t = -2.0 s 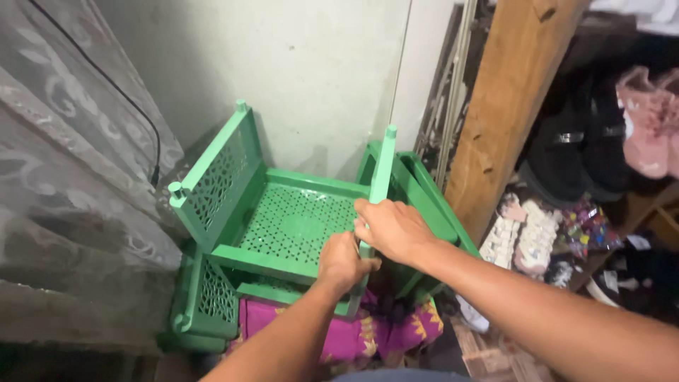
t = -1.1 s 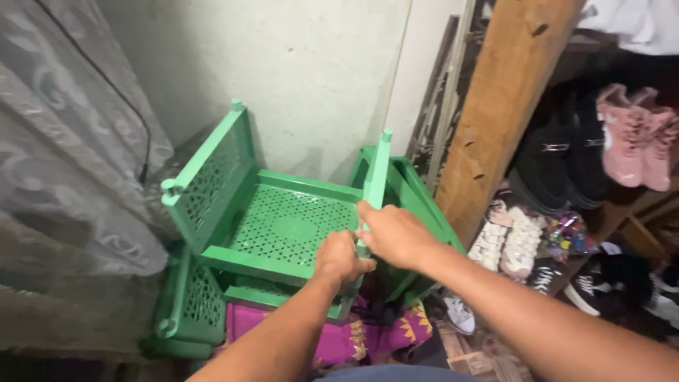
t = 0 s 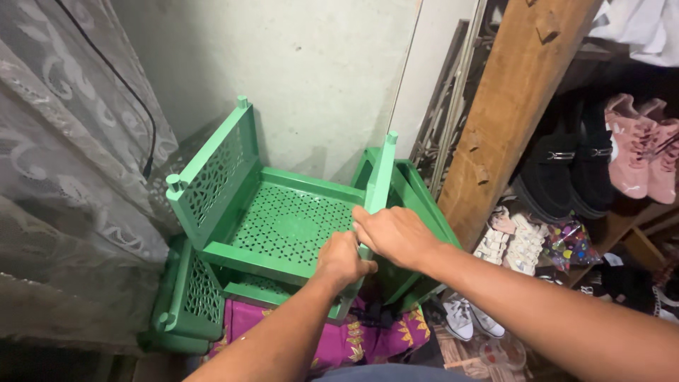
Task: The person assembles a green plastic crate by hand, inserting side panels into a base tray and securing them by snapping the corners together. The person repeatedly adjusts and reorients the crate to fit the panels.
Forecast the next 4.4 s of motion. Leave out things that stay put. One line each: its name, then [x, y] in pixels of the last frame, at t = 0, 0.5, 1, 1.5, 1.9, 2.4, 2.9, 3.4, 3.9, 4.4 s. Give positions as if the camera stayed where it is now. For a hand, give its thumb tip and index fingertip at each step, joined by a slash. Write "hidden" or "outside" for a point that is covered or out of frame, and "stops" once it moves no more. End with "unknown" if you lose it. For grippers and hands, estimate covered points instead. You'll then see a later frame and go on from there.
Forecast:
left hand: [374, 270]/[355, 253] [373, 267]/[358, 251] [375, 267]/[359, 248] [377, 252]/[361, 243] [380, 252]/[365, 243] stops

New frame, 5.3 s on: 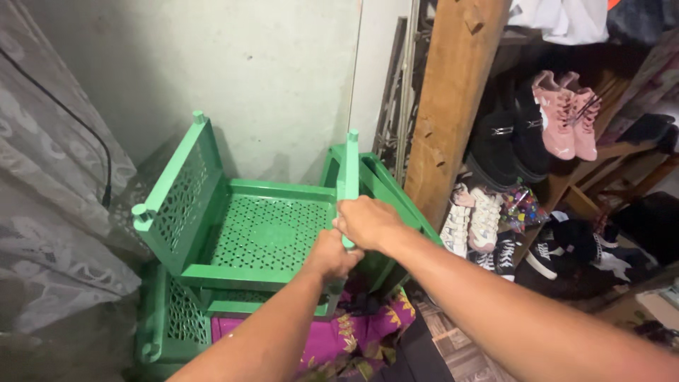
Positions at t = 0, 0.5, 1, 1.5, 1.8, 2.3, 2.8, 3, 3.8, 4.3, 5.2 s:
left hand: [359, 252]/[354, 238] [356, 252]/[352, 243] [357, 254]/[342, 250] [357, 265]/[351, 257] [358, 263]/[361, 253] [362, 265]/[363, 262] [362, 259]/[361, 253] [355, 262]/[364, 260] [359, 269]/[358, 267] [362, 264]/[364, 258] [366, 256]/[370, 251]
right hand: [340, 225]/[345, 222] [344, 225]/[350, 218] [340, 238]/[347, 221] [339, 234]/[351, 232] [340, 230]/[351, 233] [341, 240]/[350, 227] [338, 227]/[354, 223] [332, 222]/[343, 216] [338, 238]/[346, 229] [343, 224]/[354, 224] [349, 215]/[359, 212]

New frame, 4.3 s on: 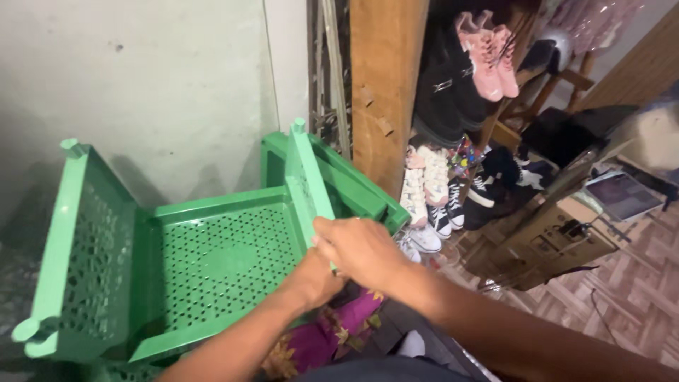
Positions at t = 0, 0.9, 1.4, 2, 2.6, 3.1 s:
right hand: [318, 249]/[329, 243] [320, 233]/[329, 225] [321, 245]/[327, 226] [320, 246]/[326, 230] [319, 241]/[327, 228] [319, 248]/[323, 235]

